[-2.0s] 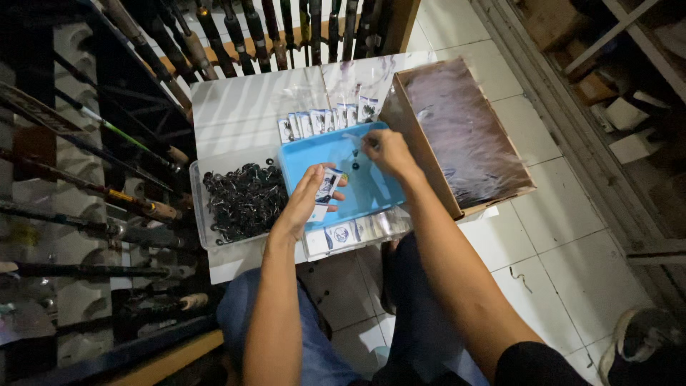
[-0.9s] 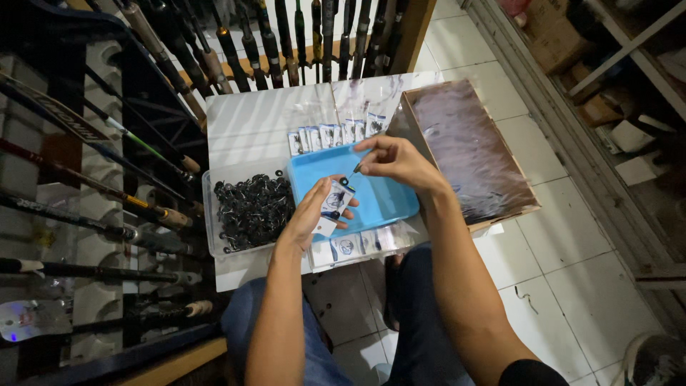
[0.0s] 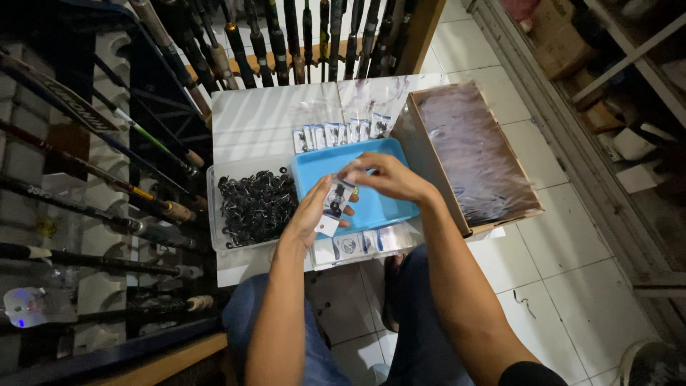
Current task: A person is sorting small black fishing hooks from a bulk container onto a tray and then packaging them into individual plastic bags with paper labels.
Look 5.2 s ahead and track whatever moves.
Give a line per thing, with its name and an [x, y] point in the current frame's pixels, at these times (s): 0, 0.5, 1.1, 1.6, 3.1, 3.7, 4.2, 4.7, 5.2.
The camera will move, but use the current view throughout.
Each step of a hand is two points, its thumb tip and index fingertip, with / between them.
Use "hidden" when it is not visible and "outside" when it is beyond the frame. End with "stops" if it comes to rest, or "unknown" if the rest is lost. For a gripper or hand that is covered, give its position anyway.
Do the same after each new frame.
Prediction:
small clear bag with paper label: [334, 205] [328, 191] hidden hidden hidden hidden hidden hidden hidden
bunch of bagged hook packets: [342, 133] [342, 133] [342, 133] [338, 135] [331, 102] [334, 69] outside outside outside
left hand: [332, 177]/[346, 177] [327, 174]/[328, 172] [290, 134]/[281, 125] [322, 137]/[296, 128] [333, 135]/[312, 116] [321, 88]/[316, 88] [502, 175]/[485, 101] [580, 244]/[560, 148] [525, 252]/[540, 221]
right hand: [343, 176]/[338, 174] [336, 181]/[337, 173] [388, 102]/[403, 81] [378, 123]/[392, 105] [322, 118]/[332, 103] [315, 104]/[324, 81] [511, 154]/[496, 159] [592, 201]/[585, 195] [621, 184]/[615, 175]

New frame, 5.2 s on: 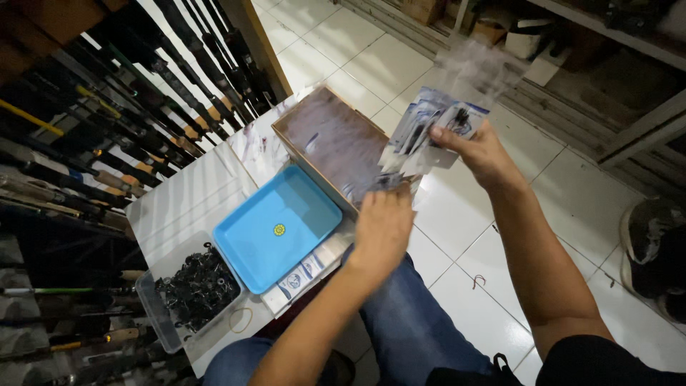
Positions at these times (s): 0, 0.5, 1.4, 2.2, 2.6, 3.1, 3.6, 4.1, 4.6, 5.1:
bunch of bagged hook packets: [439, 122] [427, 125] [395, 166] [382, 182] [382, 181] [392, 172] [400, 173] hidden hidden hidden
left hand: [412, 216]/[405, 185] [422, 206]/[408, 182] [368, 171]/[371, 170] [366, 169]/[374, 170] [367, 166]/[377, 155] [378, 195]/[380, 164] [373, 181]/[376, 173] [385, 181]/[390, 171] [166, 236]/[163, 224] [128, 317]/[122, 308]
right hand: [423, 132]/[422, 124] [409, 136]/[412, 129] [394, 173]/[395, 178] [395, 195]/[389, 175] [393, 183]/[382, 163] [394, 183]/[395, 167] [409, 173]/[412, 163] [393, 185]/[387, 152] [340, 171]/[332, 165] [214, 315]/[175, 295]

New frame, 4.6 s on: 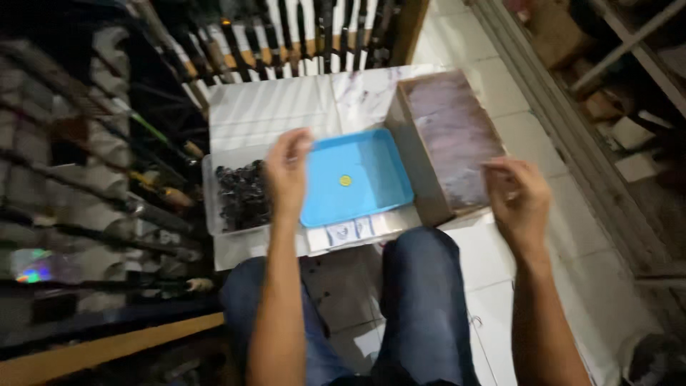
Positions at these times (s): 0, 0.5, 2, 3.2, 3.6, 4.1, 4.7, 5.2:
tangled clump of black hooks: hidden [255, 206] [246, 186] [264, 184] [269, 185] [286, 186] [296, 168] [302, 171]
left hand: [304, 141]/[306, 130] [213, 191]/[213, 181] [213, 174]/[237, 168] [240, 184]/[246, 174] [245, 189]/[255, 175] [264, 183]/[273, 174] [277, 164]/[290, 156] [284, 168]/[298, 162]
right hand: [488, 174]/[487, 165] [270, 234]/[247, 197] [260, 199]/[237, 177] [295, 185]/[290, 171] [305, 173]/[284, 169] [304, 164]/[297, 160] [319, 156]/[309, 145] [328, 159]/[322, 147]

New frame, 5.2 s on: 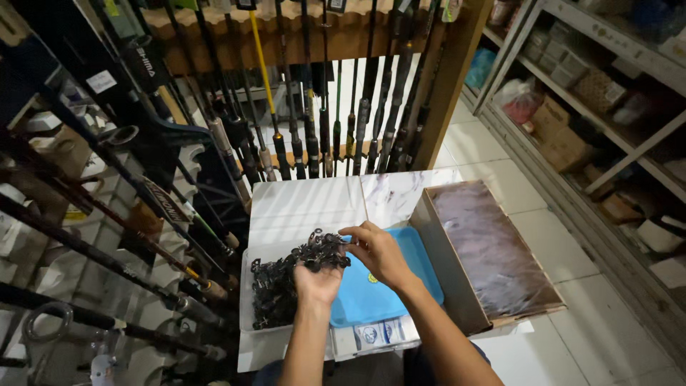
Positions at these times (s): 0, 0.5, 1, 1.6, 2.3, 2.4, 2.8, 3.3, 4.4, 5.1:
tangled clump of black hooks: [320, 252] [319, 253] [308, 253] [307, 253] [304, 253] [299, 253] [293, 254] [289, 253] stops
left hand: [304, 249]/[317, 243] [303, 251]/[313, 242] [294, 245]/[300, 238] [295, 246]/[299, 238] [290, 247]/[294, 239] [286, 247]/[290, 238] [281, 248]/[285, 238] [275, 247]/[278, 240] stops
right hand: [348, 246]/[342, 235] [347, 246]/[345, 229] [371, 222]/[371, 214] [384, 250]/[377, 238] [353, 260]/[353, 255] [349, 258]/[352, 255] [333, 258]/[336, 258] [350, 273]/[353, 266] [367, 271]/[375, 267] [360, 246]/[364, 248]

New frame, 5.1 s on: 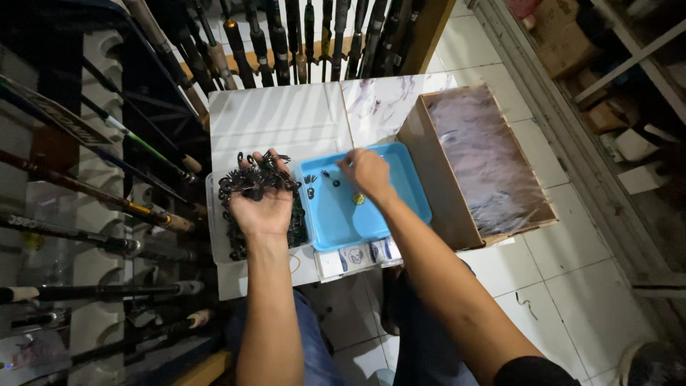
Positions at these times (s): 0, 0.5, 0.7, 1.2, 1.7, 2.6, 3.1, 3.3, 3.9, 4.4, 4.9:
tangled clump of black hooks: [258, 178] [259, 177] [259, 178] [259, 177] [260, 178] [259, 177] [261, 179] [262, 177] [275, 176] [263, 178] [262, 177]
black fishing hook: hidden hidden hidden hidden hidden hidden hidden hidden [311, 181] [361, 161] [355, 171]
left hand: [240, 172]/[244, 163] [242, 172]/[246, 162] [242, 171]/[245, 161] [241, 170]/[245, 161] [243, 170]/[246, 162] [240, 170]/[245, 161] [243, 172]/[248, 162] [248, 171]/[251, 162] [258, 167]/[261, 162] [252, 167]/[254, 161] [248, 170]/[252, 161]
right hand: [341, 165]/[346, 167] [355, 173]/[358, 175] [335, 173]/[338, 176] [329, 176]/[330, 174] [333, 172]/[333, 170] [385, 178]/[383, 175] [361, 170]/[366, 175] [348, 169]/[358, 172] [312, 189]/[312, 169] [365, 170]/[364, 167] [354, 174]/[357, 167]

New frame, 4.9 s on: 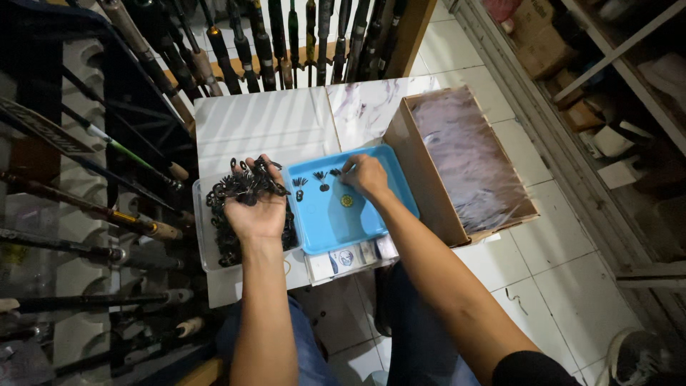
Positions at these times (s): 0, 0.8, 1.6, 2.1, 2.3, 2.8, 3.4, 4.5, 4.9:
tangled clump of black hooks: [248, 183] [252, 184] [276, 186] [265, 185] stops
black fishing hook: hidden hidden [316, 156] [371, 174] [372, 177] [359, 168] hidden hidden hidden
black fishing hook: hidden hidden hidden hidden hidden hidden hidden [338, 171] [363, 175]
left hand: [234, 177]/[238, 168] [238, 177]/[241, 168] [261, 177]/[268, 168] [250, 177]/[255, 168] stops
right hand: [341, 178]/[344, 171] [336, 170]/[346, 170] [330, 158]/[326, 149] [371, 164]/[363, 153] [373, 171]/[370, 168] [358, 174]/[353, 166] [335, 161]/[330, 154] [336, 169]/[334, 160] [370, 164]/[367, 158]

